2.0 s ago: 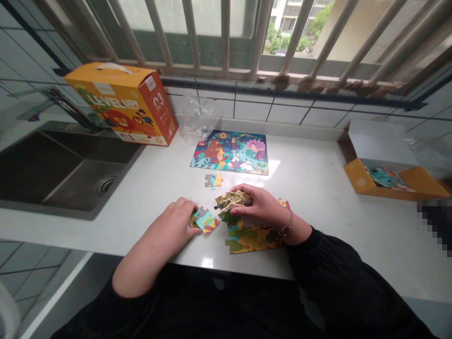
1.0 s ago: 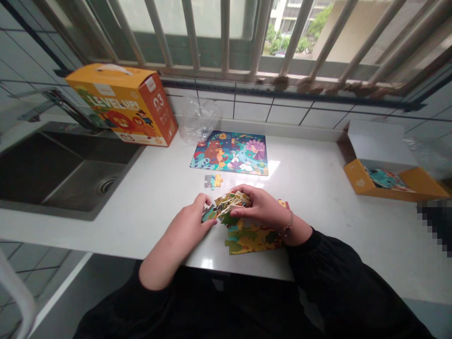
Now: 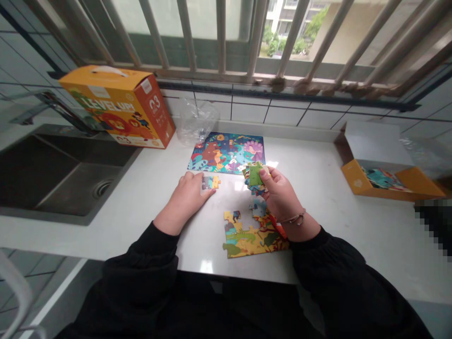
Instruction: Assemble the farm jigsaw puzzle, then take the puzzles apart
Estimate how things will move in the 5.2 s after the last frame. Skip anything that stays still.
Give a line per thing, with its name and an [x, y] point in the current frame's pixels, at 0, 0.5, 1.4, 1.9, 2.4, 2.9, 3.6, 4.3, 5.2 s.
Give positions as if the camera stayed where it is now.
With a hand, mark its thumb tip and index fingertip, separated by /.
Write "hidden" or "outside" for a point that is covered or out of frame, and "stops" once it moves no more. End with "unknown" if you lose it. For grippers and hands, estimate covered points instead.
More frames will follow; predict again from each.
stack of jigsaw pieces: [255, 178] [249, 183] [270, 173] [270, 172] [272, 219] [268, 215] [260, 209] [259, 207] [256, 208]
grey and orange jigsaw piece: [210, 183] [230, 185] hidden hidden hidden hidden hidden hidden hidden
partly assembled yellow farm puzzle: [254, 235] [254, 235] [265, 231] [269, 232] [257, 232] [257, 231] [255, 229] [256, 228] [248, 224]
left hand: [213, 189]/[205, 176] [233, 181]/[229, 179] [272, 238]/[263, 197] [269, 229]/[261, 212] [251, 256]/[245, 214] [258, 246]/[250, 207] [259, 239]/[251, 201] [263, 235]/[249, 195] [240, 234]/[231, 218]
right hand: [260, 169]/[256, 169] [251, 177]/[247, 174] [275, 160]/[268, 165] [275, 160]/[270, 165] [271, 212]/[275, 206] [272, 208]/[279, 201] [259, 202]/[269, 190] [258, 200]/[265, 186] [270, 199]/[274, 191]

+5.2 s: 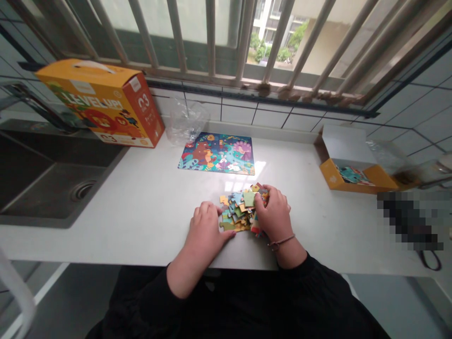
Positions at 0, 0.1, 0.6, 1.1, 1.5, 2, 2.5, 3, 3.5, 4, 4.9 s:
stack of jigsaw pieces: [246, 204] [246, 204] [247, 204] [249, 200] [254, 206] [253, 207] [251, 208] [249, 209] [247, 217] [244, 219] [276, 182]
green jigsaw corner piece: hidden hidden hidden hidden hidden [236, 197] [219, 196] [219, 196] [219, 196] [219, 196] hidden
left hand: [230, 230]/[222, 215] [230, 229]/[222, 214] [236, 215]/[225, 206] [253, 204]/[246, 199] [259, 211]/[256, 205] [256, 204]/[253, 197] [266, 229]/[253, 197] [254, 228]/[251, 208] [249, 230]/[251, 214] [235, 231]/[240, 202] [239, 185]/[248, 185]
right hand: [258, 195]/[262, 188] [259, 195]/[263, 188] [260, 194]/[264, 188] [261, 190]/[263, 186] [268, 185]/[263, 185] unknown

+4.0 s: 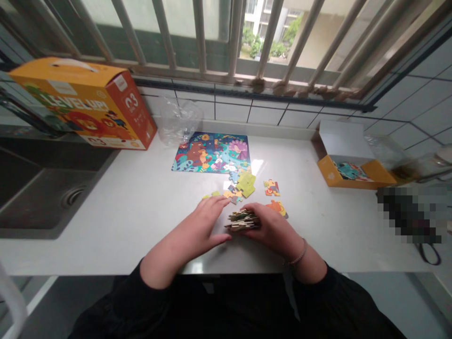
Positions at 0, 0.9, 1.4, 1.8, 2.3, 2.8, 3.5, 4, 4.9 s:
stack of jigsaw pieces: [242, 221] [274, 182] [257, 186] [260, 184] hidden hidden [277, 177] [299, 176] [290, 177]
green jigsaw corner piece: [213, 196] hidden hidden [215, 200] [215, 199] [238, 194] [243, 180] [243, 182] [284, 230]
blue and yellow jigsaw pieces: [232, 191] [232, 191] [232, 191] [232, 191] [232, 191] [232, 191] [237, 184] [238, 178] hidden
red and orange jigsaw section: [278, 208] [278, 208] [278, 208] [278, 208] [278, 208] [278, 208] [278, 208] [278, 208] [285, 214]
left hand: [232, 235]/[237, 204] [236, 185]/[245, 186] [242, 184]/[247, 173] [213, 212]/[211, 200] [213, 206]/[214, 197] [233, 200]/[232, 195] [235, 188]/[232, 181] [237, 187]/[231, 179] [279, 230]/[269, 211]
right hand: [240, 232]/[240, 213] [274, 186]/[269, 179] [260, 177]/[251, 179] [264, 174]/[256, 178] unknown

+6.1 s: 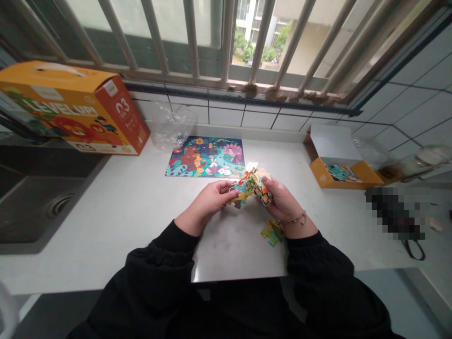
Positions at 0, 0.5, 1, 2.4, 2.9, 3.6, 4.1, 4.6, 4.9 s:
stack of jigsaw pieces: [261, 186] [259, 187] [259, 187] [265, 188] [255, 189] [277, 177] [261, 186] [262, 183] [266, 180]
blue and yellow jigsaw pieces: [239, 196] [236, 191] [232, 189] [218, 180] [234, 190] hidden hidden hidden hidden
red and orange jigsaw section: [246, 183] [244, 181] [243, 181] [245, 192] [241, 195] [241, 194] [243, 192] [250, 187] hidden
left hand: [243, 193]/[241, 189] [238, 185]/[234, 188] [233, 180]/[232, 184] [219, 173]/[215, 178] [232, 178]/[232, 184] [246, 196]/[238, 187] [241, 199]/[241, 193] [248, 189]/[246, 185] [258, 196]/[249, 190]
right hand: [262, 177]/[254, 178] [262, 178]/[253, 178] [263, 177]/[253, 180] [266, 179]/[266, 180] [259, 179]/[253, 180] [285, 167]/[272, 169] [266, 176]/[257, 180] [268, 172]/[261, 172] [276, 169]/[266, 171]

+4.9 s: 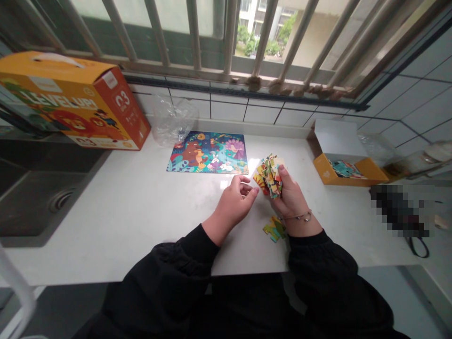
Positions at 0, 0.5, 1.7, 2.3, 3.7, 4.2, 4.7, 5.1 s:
stack of jigsaw pieces: [269, 176] [277, 175] [263, 180] [291, 171] [267, 176] [258, 194] [256, 232] [254, 196]
green jigsaw corner piece: [275, 229] [267, 218] [251, 183] hidden hidden hidden hidden hidden
clear plastic bag: [174, 120] [174, 120] [174, 120] [174, 120] [174, 120] [223, 146] [239, 158] [235, 155]
left hand: [260, 192]/[252, 186] [267, 223]/[261, 210] [252, 186]/[247, 181] [274, 194]/[266, 181] [196, 133]/[193, 109] [218, 169]/[211, 174] [220, 176]/[234, 165] [229, 184]/[242, 179]
right hand: [280, 164]/[269, 167] [288, 162]/[275, 164] [269, 169]/[266, 170] [307, 160]/[295, 158] [276, 163]/[263, 167] [268, 185]/[245, 179] [265, 229]/[231, 191] [260, 187]/[247, 165]

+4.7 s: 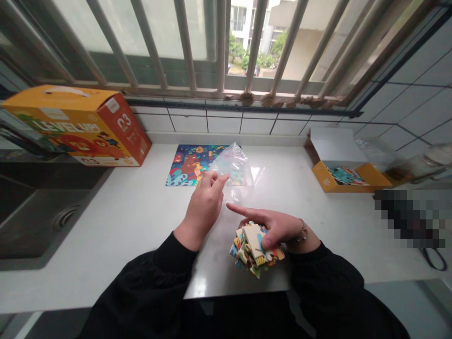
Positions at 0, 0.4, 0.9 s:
stack of jigsaw pieces: [255, 248] [252, 210] [249, 209]
left hand: [218, 189]/[231, 178] [226, 198]/[239, 193] [230, 196]/[233, 194]
right hand: [263, 246]/[229, 205] [256, 201]/[245, 177] [247, 203]/[250, 176]

